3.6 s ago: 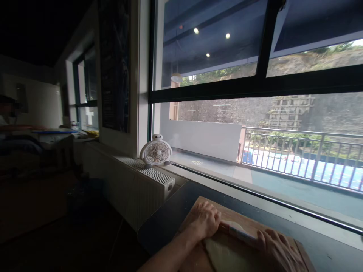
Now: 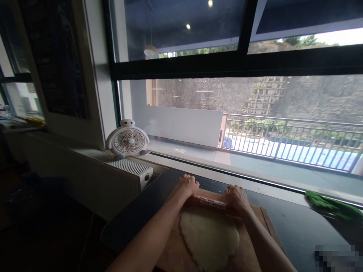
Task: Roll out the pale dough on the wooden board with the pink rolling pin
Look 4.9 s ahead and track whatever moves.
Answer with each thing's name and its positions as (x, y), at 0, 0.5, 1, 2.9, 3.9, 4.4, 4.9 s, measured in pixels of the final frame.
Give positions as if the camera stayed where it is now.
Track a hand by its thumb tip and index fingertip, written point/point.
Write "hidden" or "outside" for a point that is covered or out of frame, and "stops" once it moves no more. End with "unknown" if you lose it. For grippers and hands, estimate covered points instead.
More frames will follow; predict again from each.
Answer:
pink rolling pin: (211, 202) (208, 220) (213, 203) (211, 199) (212, 198) (209, 216) (211, 197)
left hand: (197, 181)/(194, 183) (193, 207)/(194, 200) (203, 183)/(198, 183) (204, 183)/(199, 177) (205, 179)/(200, 177) (195, 210)/(197, 199) (202, 178)/(198, 181)
right hand: (228, 188)/(228, 192) (229, 215)/(227, 212) (226, 186)/(227, 190) (226, 187)/(227, 188) (224, 188)/(225, 188) (223, 220)/(225, 208) (226, 185)/(226, 189)

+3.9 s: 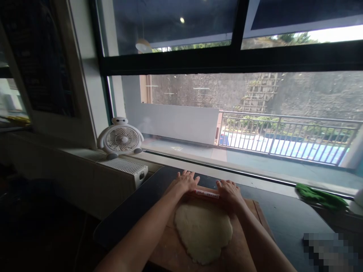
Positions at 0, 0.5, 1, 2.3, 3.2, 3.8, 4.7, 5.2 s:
pink rolling pin: (206, 194) (203, 212) (206, 193) (220, 195) (217, 194) (215, 194) (205, 209) (202, 208)
pale dough: (204, 230) (204, 230) (204, 230) (204, 228) (208, 214) (202, 225) (200, 229) (200, 229)
left hand: (199, 177)/(195, 174) (189, 207)/(192, 196) (197, 175)/(193, 178) (204, 205)/(202, 201) (210, 193)/(211, 192) (190, 206)/(194, 204) (192, 189)/(192, 195) (190, 199)/(187, 201)
right hand: (219, 184)/(220, 184) (217, 216)/(219, 204) (220, 181)/(221, 185) (231, 198)/(232, 204) (232, 198)/(232, 206) (233, 199)/(232, 206) (217, 197)/(218, 206) (216, 198)/(216, 200)

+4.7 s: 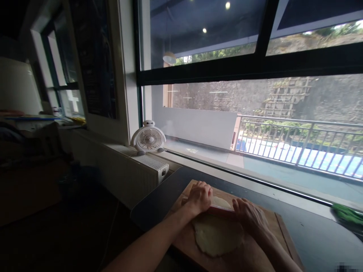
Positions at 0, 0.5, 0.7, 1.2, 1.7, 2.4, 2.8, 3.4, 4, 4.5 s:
pink rolling pin: (222, 212) (220, 210) (217, 204) (217, 214) (214, 203) (213, 199) (214, 212) (221, 199) (219, 196) (216, 202)
left hand: (211, 190)/(210, 196) (209, 199)/(205, 201) (206, 185)/(202, 190) (207, 204)/(205, 205) (204, 187)/(201, 191) (201, 180)/(198, 182) (202, 207)/(203, 198) (214, 186)/(210, 188) (213, 193)/(209, 190) (210, 192)/(206, 197)
right hand: (235, 202)/(235, 211) (234, 203)/(234, 205) (228, 185)/(228, 189) (228, 205)/(228, 205) (224, 192)/(225, 194) (222, 187)/(223, 185) (228, 213)/(227, 206) (232, 199)/(229, 190) (229, 199)/(228, 195) (228, 205)/(229, 204)

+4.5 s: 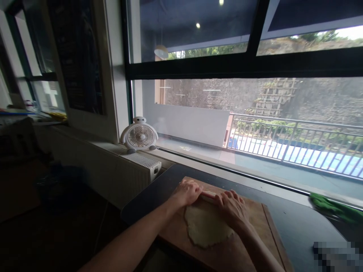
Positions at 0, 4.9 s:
pink rolling pin: (209, 196) (218, 200)
left hand: (202, 187)/(198, 192) (213, 188)/(209, 190)

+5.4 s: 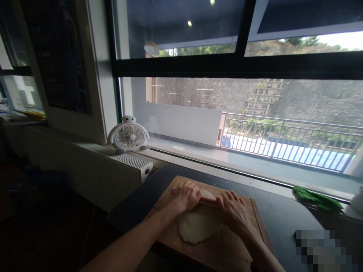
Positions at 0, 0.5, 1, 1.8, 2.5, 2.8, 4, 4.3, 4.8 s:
pink rolling pin: (208, 201) (206, 193) (204, 201) (205, 198) (215, 201) (204, 211) (213, 204) (217, 199) (211, 203)
left hand: (201, 190)/(199, 192) (200, 180)/(195, 184) (198, 195)/(195, 198) (198, 189)/(193, 190) unknown
right hand: (220, 200)/(220, 196) (216, 191)/(216, 188) (214, 199)/(214, 197) (213, 193)/(212, 194) (221, 214)/(223, 206) (210, 232)/(211, 222) (229, 210)/(229, 206) (232, 205)/(232, 205) (223, 204)/(224, 201)

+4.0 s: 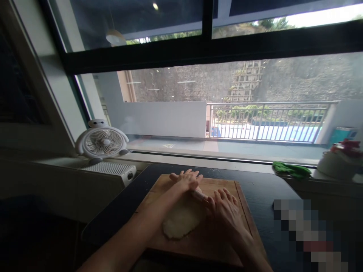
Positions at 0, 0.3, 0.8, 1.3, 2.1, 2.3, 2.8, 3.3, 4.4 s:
pink rolling pin: (199, 196) (203, 189) (197, 195) (197, 190) (192, 184) (191, 193) (188, 188) (187, 202) (185, 205)
left hand: (202, 177)/(200, 175) (207, 170)/(204, 172) (193, 184)/(193, 181) (194, 176)/(192, 177) (184, 173)/(182, 176) (180, 190)/(181, 184) (181, 180)/(181, 178) (174, 209)/(178, 196) (172, 221)/(177, 203)
right hand: (212, 199)/(214, 195) (215, 193)/(216, 192) (206, 194)/(208, 190) (208, 188)/(210, 184) (201, 179)/(202, 175) (202, 197)/(203, 186) (196, 182)/(199, 181) (200, 215)/(202, 197) (195, 207)/(200, 189)

